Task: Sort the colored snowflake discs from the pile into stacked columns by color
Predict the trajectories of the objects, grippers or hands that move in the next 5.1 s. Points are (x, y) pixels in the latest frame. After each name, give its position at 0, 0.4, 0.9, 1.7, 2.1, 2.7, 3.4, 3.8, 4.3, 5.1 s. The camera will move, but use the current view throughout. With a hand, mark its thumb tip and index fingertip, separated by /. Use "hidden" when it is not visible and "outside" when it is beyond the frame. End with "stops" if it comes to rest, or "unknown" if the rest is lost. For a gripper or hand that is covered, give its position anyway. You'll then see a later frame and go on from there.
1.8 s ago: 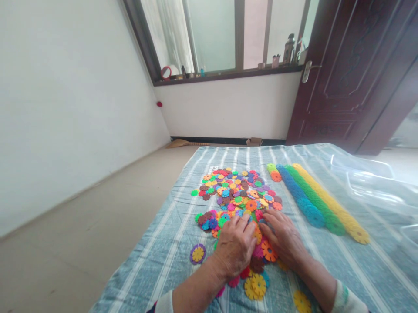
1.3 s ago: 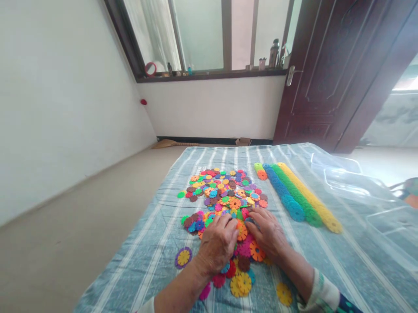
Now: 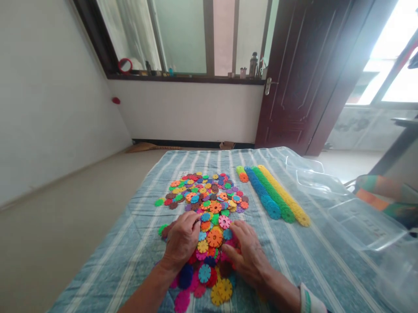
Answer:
pile of mixed-color snowflake discs: (206, 213) (206, 213) (206, 213) (206, 213) (211, 217) (212, 222) (208, 220) stops
left hand: (197, 220)/(201, 220) (194, 219)/(197, 218) (197, 219)/(198, 219) (198, 220)/(200, 219) (221, 241)/(221, 225) (230, 253)/(232, 246) (213, 222)/(216, 214) (188, 213)/(196, 211) (192, 204)/(195, 199) (207, 212)/(210, 212)
right hand: (225, 248)/(227, 229) (231, 258)/(228, 236) (231, 291)/(229, 246) (237, 286)/(232, 254) (242, 270)/(237, 250) (243, 271)/(238, 252) (241, 267)/(236, 251) stops

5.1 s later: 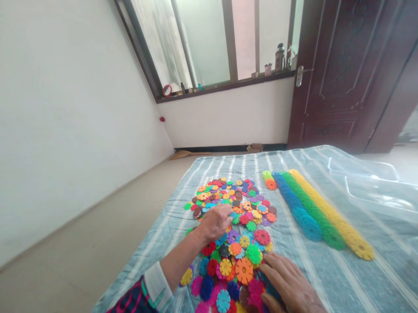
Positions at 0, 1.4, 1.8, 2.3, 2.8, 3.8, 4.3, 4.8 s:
pile of mixed-color snowflake discs: (231, 228) (228, 221) (227, 221) (227, 219) (227, 217) (229, 222) (231, 229) (232, 229)
left hand: (230, 218)/(233, 219) (251, 212)/(253, 205) (247, 212)/(246, 210) (255, 220)/(256, 210) (251, 224)/(250, 217) (242, 241)/(249, 236) (232, 240)/(237, 234) (242, 265)/(246, 248)
right hand: (265, 289)/(261, 268) (260, 289)/(257, 264) (259, 290)/(257, 264) (260, 285)/(256, 265) (256, 290)/(255, 263) (266, 289)/(257, 269) stops

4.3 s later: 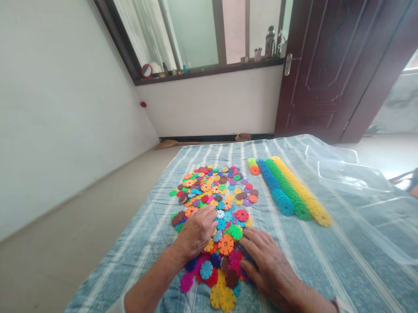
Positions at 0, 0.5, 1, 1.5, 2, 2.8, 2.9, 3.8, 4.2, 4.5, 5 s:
left hand: (215, 222)/(220, 217) (224, 243)/(228, 228) (217, 208)/(219, 204) (220, 212)/(223, 206) (221, 211)/(227, 205) (213, 240)/(220, 235) (214, 230)/(219, 228) (223, 227)/(226, 224) (212, 218)/(216, 218) (215, 230)/(222, 226) (239, 250)/(245, 234)
right hand: (246, 260)/(238, 244) (246, 260)/(239, 246) (246, 260)/(240, 246) (246, 259)/(239, 247) (247, 259)/(239, 247) (247, 259)/(239, 246) (247, 259)/(240, 245) (246, 258)/(240, 246) (246, 259)/(240, 246) (248, 257)/(241, 245) (259, 237)/(254, 232)

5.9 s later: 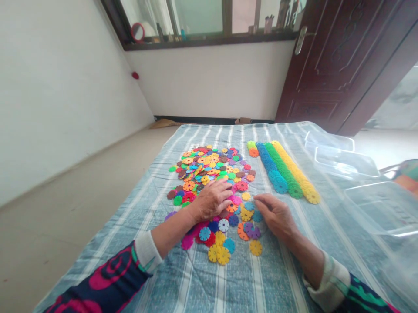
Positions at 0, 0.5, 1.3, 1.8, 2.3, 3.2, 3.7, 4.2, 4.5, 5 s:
left hand: (231, 203)/(234, 199) (225, 201)/(229, 200) (223, 207)/(226, 208) (222, 208)/(226, 208) (220, 204)/(226, 205) (211, 190)/(216, 191) (172, 161)/(173, 161) (169, 164)/(169, 167) stops
right hand: (257, 202)/(252, 202) (257, 202)/(252, 203) (250, 210)/(246, 210) (248, 209)/(243, 212) (246, 207)/(243, 211) (245, 205)/(243, 211) (244, 203)/(244, 211) (248, 173)/(246, 174) (252, 154)/(253, 150) (248, 154)/(250, 149)

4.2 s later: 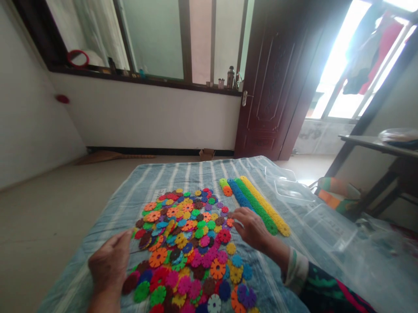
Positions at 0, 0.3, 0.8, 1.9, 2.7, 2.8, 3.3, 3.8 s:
orange snowflake disc: (227, 190) (227, 190) (227, 191) (228, 192) (227, 192) (227, 193) (252, 209) (261, 230)
right hand: (235, 222)/(232, 223) (232, 197)/(232, 192) (227, 196)/(228, 190) (226, 191)/(227, 186) unknown

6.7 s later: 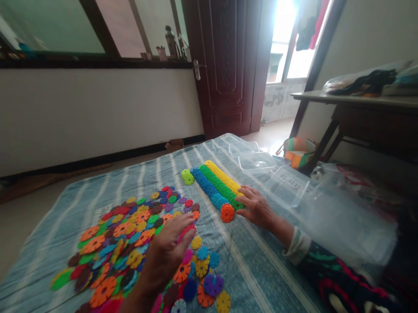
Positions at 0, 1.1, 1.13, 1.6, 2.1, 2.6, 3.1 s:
right hand: (236, 212)/(235, 203) (234, 213)/(233, 205) (234, 213)/(233, 205) (234, 212)/(233, 204) (234, 213)/(233, 203) (230, 217)/(231, 208) (229, 218)/(230, 210)

